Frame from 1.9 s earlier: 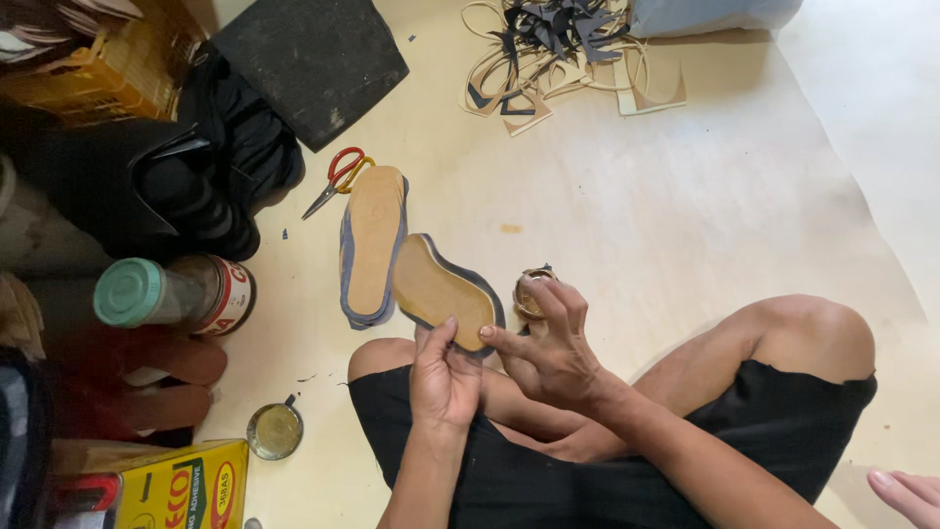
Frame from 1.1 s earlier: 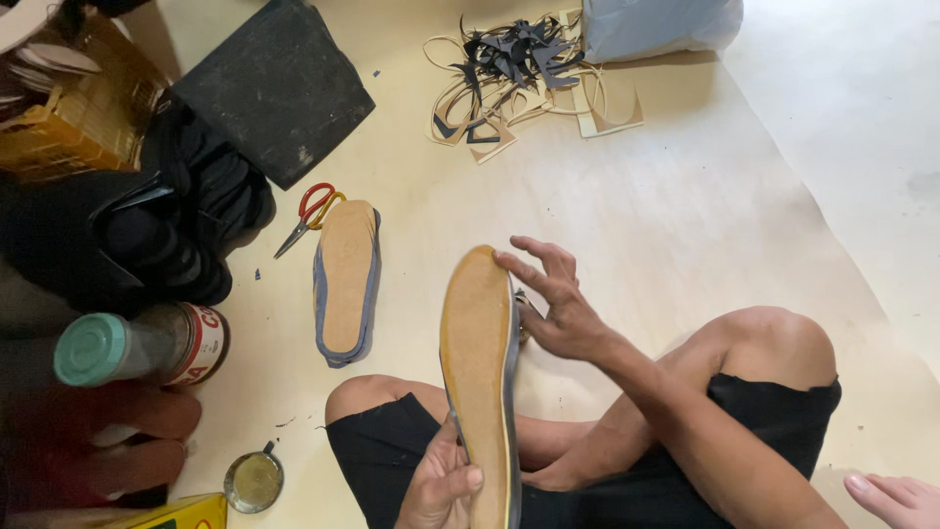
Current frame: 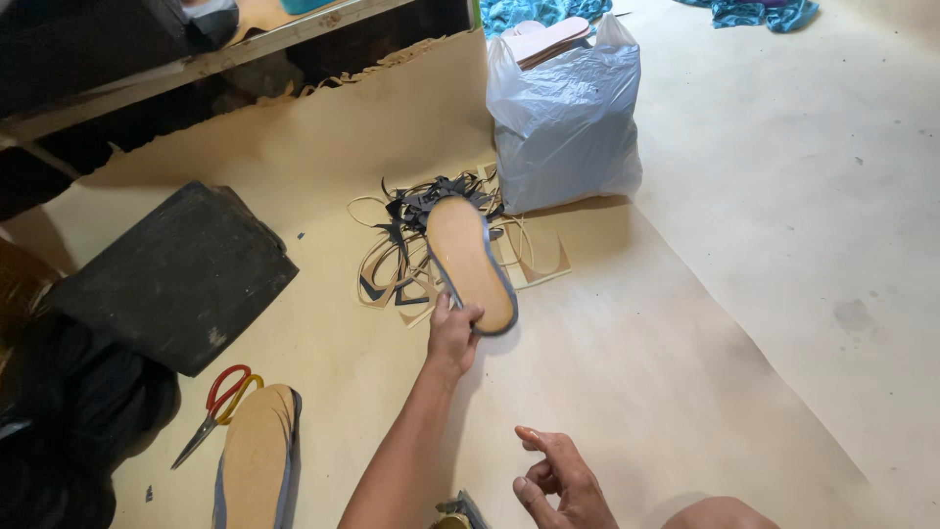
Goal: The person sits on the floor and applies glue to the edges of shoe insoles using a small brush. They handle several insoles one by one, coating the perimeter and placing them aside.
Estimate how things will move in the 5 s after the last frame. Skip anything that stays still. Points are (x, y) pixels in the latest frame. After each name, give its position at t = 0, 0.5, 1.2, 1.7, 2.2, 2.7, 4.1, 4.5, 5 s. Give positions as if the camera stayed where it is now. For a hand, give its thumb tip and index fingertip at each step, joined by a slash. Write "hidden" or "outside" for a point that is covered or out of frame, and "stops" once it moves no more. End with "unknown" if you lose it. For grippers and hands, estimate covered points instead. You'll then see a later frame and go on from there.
tan insole with grey fabric edge: (470, 264) (476, 228) stops
tan insole with grey fabric edge: (257, 467) (257, 467) (232, 527) outside outside outside outside outside outside
left hand: (481, 308)/(459, 286) (431, 387)/(414, 365) outside outside outside outside outside outside outside
right hand: (522, 477)/(520, 430) (519, 479)/(514, 432) (501, 484)/(500, 436) outside outside outside outside outside outside

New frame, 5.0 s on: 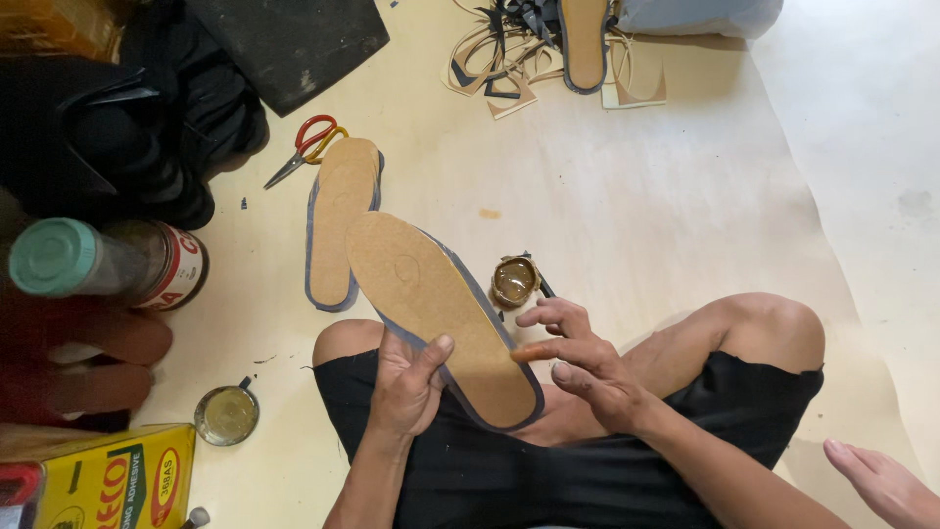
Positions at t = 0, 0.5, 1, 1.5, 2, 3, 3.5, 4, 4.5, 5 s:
tan insole with grey fabric edge: (444, 316) (449, 321) (467, 323) (454, 313) (483, 350) (458, 320) (407, 298) (459, 310) (419, 306) (442, 303)
left hand: (447, 338)/(424, 287) (446, 333)/(433, 287) (458, 333)/(453, 287) (450, 325)/(449, 290) (484, 373)/(478, 313) (455, 342)/(456, 294) (427, 314)/(409, 281) (459, 329)/(450, 291) (433, 315)/(423, 292) (446, 326)/(431, 284)
right hand: (557, 368)/(516, 351) (571, 354)/(507, 323) (503, 305)/(474, 255) (502, 357)/(483, 345) (521, 274)/(490, 251) (516, 321)/(484, 317) (515, 330)/(484, 323) (490, 328)/(469, 288) (506, 308)/(475, 308) (523, 332)/(501, 342)

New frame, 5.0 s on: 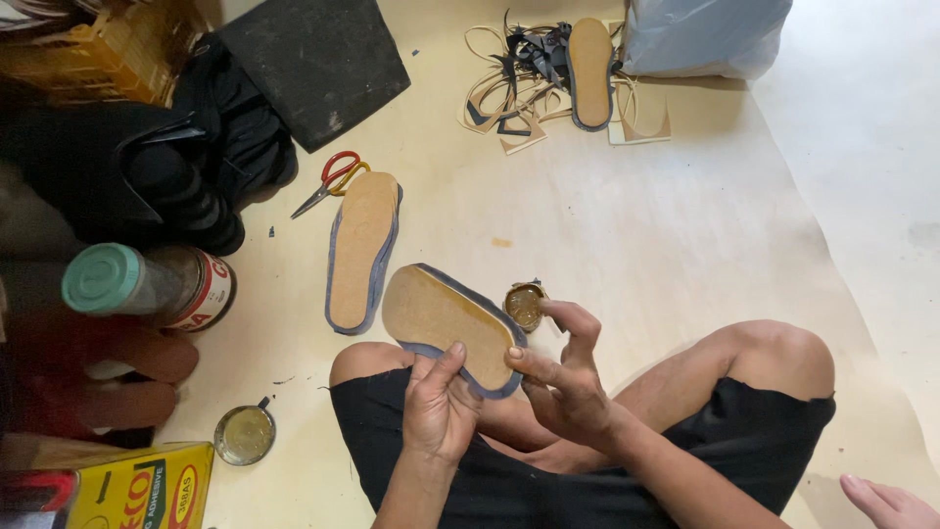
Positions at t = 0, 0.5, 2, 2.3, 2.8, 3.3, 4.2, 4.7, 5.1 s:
tan insole with grey fabric edge: (454, 326) (502, 384) (450, 365) (451, 373) (482, 373) (503, 379) (503, 370) (522, 404) (520, 414)
left hand: (458, 347)/(443, 308) (507, 425)/(504, 362) (436, 382)/(411, 333) (440, 381)/(406, 319) (473, 386)/(449, 321) (493, 393)/(474, 328) (489, 376)/(459, 310) (509, 411)/(509, 338) (506, 419)/(509, 339)
right hand: (531, 354)/(509, 362) (524, 303)/(503, 278) (505, 318)/(516, 327) (537, 298)/(535, 277) (559, 281)/(554, 311) (539, 301)/(503, 290) (550, 354)/(516, 314) (541, 312)/(494, 322) (551, 300)/(504, 332)

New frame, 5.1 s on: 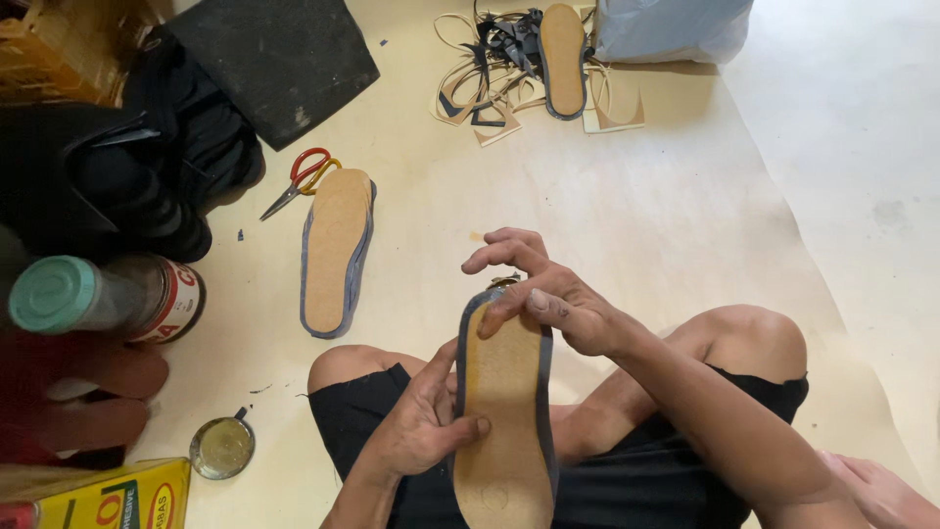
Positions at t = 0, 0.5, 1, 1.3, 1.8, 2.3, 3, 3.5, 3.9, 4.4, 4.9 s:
tan insole with grey fabric edge: (504, 411) (488, 383) (502, 406) (489, 396) (498, 406) (487, 379) (439, 319) (384, 335) (397, 315) (431, 308) (413, 308)
left hand: (489, 418)/(490, 336) (472, 387)/(447, 314) (490, 404)/(484, 329) (476, 403)/(456, 327) (485, 408)/(474, 332) (474, 387)/(444, 311) (428, 342)/(391, 300) (388, 354)/(354, 337) (404, 340)/(360, 319) (441, 333)/(393, 304) (412, 322)/(375, 307)
right hand: (530, 296)/(484, 330) (542, 373)/(493, 345) (516, 294)/(470, 311) (547, 285)/(499, 287) (544, 279)/(491, 302) (550, 319)/(502, 288) (508, 383)/(510, 345) (492, 307)/(503, 298) (518, 302)/(531, 305) (501, 302)/(474, 302) (528, 324)/(503, 308)

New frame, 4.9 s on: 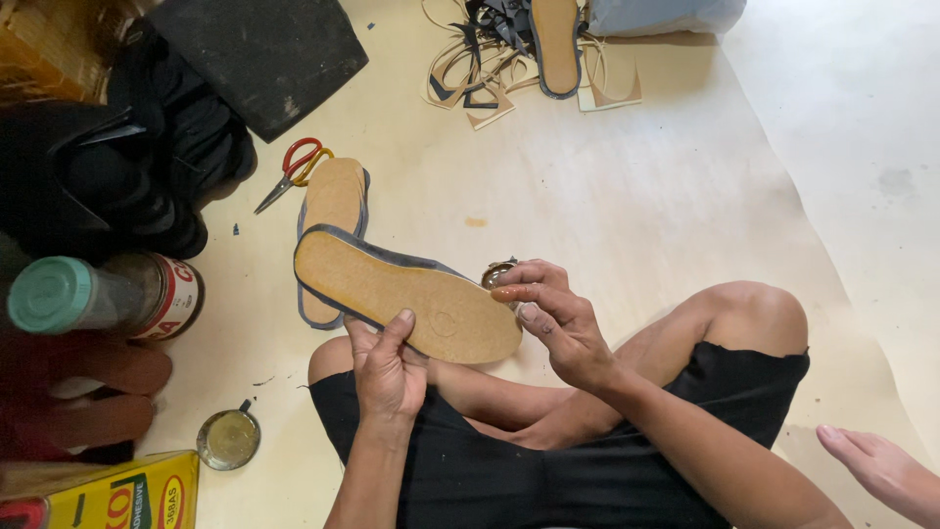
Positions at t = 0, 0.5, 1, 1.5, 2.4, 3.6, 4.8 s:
tan insole with grey fabric edge: (407, 297) (410, 297) (415, 298) (460, 330) (419, 306) (460, 350) (457, 371)
left hand: (407, 311)/(369, 297) (409, 305)/(392, 292) (419, 299)/(403, 292) (439, 337)/(427, 295) (407, 313)/(398, 292) (444, 362)/(438, 309) (446, 378)/(427, 309)
right hand: (522, 308)/(496, 294) (511, 318)/(513, 265) (483, 321)/(458, 306) (503, 323)/(477, 313) (515, 313)/(493, 293) (493, 303)/(458, 317) (521, 295)/(529, 289)

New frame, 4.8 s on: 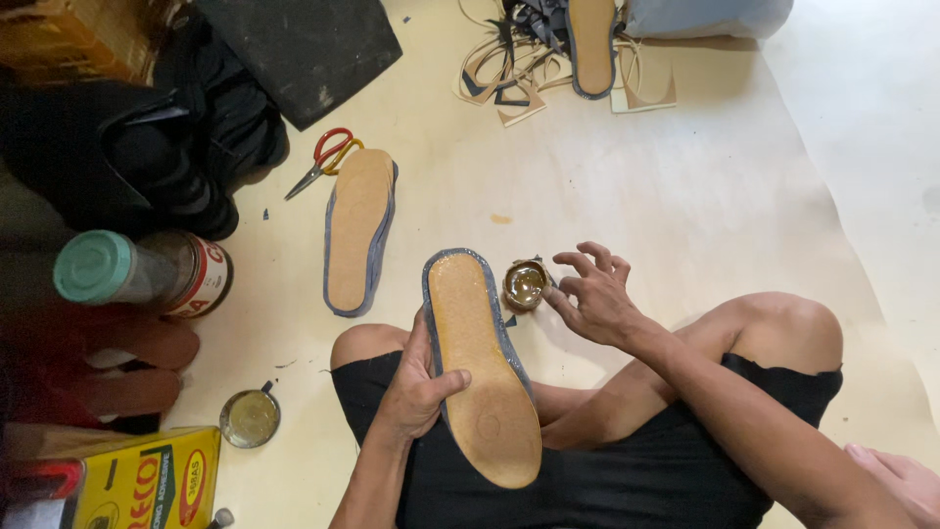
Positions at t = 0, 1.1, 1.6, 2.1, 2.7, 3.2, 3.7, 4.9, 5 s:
tan insole with grey fabric edge: (479, 364) (492, 406) (452, 312) (428, 288) (443, 307) (399, 308) (411, 290) (504, 352) (513, 357)
left hand: (469, 371)/(452, 303) (477, 415)/(497, 338) (495, 368)/(489, 350) (445, 302)/(429, 283) (456, 345)/(448, 301) (412, 326)/(389, 293) (412, 297)/(385, 266) (499, 378)/(492, 308) (505, 383)/(504, 314)
right hand: (544, 294)/(552, 289) (583, 306)/(521, 306) (535, 299)/(564, 218) (516, 337)/(496, 314) (522, 332)/(490, 330) (510, 294)/(518, 280) (551, 316)/(546, 292) (553, 288)/(515, 246) (543, 284)/(509, 236)

